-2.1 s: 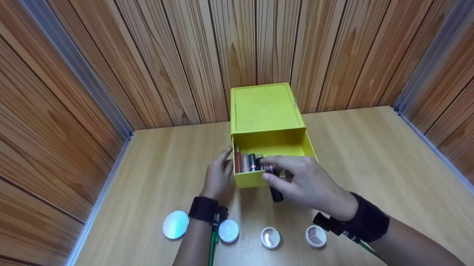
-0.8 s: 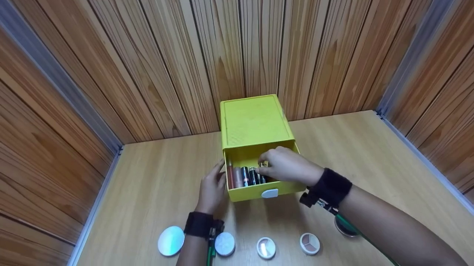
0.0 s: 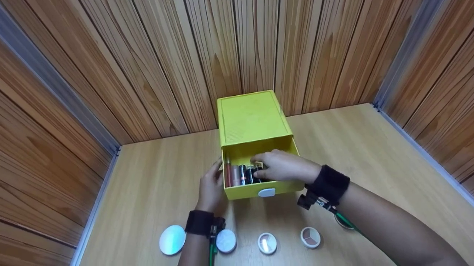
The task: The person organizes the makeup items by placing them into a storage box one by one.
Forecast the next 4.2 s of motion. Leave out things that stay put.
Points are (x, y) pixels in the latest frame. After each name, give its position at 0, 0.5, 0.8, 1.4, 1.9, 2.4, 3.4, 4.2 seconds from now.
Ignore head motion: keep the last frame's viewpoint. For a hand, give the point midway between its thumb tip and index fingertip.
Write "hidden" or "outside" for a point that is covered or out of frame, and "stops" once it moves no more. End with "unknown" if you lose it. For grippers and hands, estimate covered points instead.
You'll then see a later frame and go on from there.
green lip balm tube: hidden (215, 244) (215, 244) (215, 244) (215, 244) (215, 244) (218, 218) (243, 151)
left hand: (227, 164) (228, 165) (229, 164) (229, 164) (225, 180) (217, 222) (222, 203) (233, 140)
right hand: (255, 169) (267, 151) (311, 139) (289, 161) (290, 169) (290, 173) stops

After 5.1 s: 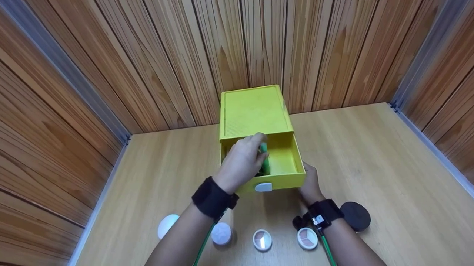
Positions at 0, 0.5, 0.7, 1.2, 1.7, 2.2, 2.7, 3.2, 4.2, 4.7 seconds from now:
green lip balm tube: (264, 157) (268, 164) stops
left hand: (272, 149) (273, 162) (274, 163) (272, 172) (275, 154) (245, 185) (218, 212) (213, 228) (218, 219) (225, 213)

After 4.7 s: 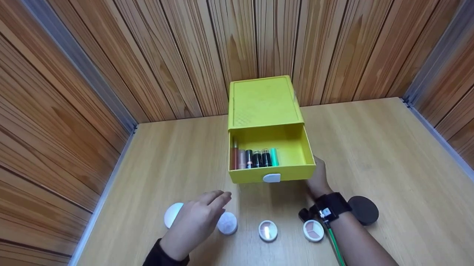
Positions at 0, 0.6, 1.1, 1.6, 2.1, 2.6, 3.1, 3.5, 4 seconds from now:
pink lip balm tube: hidden (238, 196) (247, 192) (257, 177) (269, 162) (284, 148) (295, 149) (301, 155) hidden
left hand: (232, 203) (247, 196) (256, 190) (267, 176) (278, 159) (290, 148) (292, 153) (300, 151) (294, 150)

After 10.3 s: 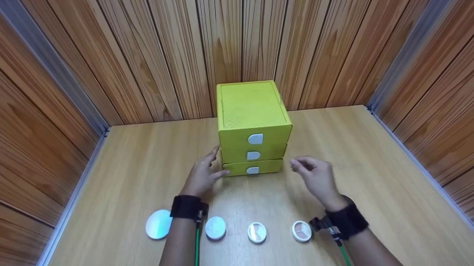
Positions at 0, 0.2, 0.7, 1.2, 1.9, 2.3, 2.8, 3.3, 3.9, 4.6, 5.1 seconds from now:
yellow drawer with white handle: (253, 154) (253, 154) (254, 155) (255, 161) (256, 167) (257, 171) stops
round dark-lidded cosmetic jar: (347, 203) (347, 203) (347, 203) (347, 203) (347, 203) (347, 203) (347, 203) (347, 203) (340, 208) (330, 188) (308, 168)
right hand: (294, 162) (273, 159) (260, 157) (263, 169) (264, 182) (266, 190) (276, 195) (330, 194) (336, 209) (325, 188) (302, 170)

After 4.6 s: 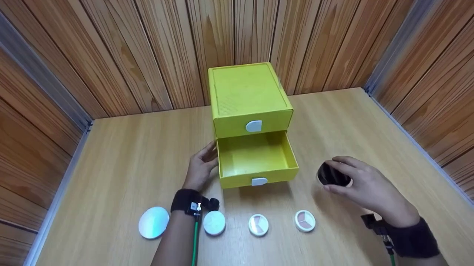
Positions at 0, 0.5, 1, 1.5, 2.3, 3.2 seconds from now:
round dark-lidded cosmetic jar: (334, 174) (312, 155) (291, 148) (259, 152) (236, 156) (233, 165)
right hand: (329, 175) (306, 157) (287, 149) (255, 153) (232, 155) (228, 164)

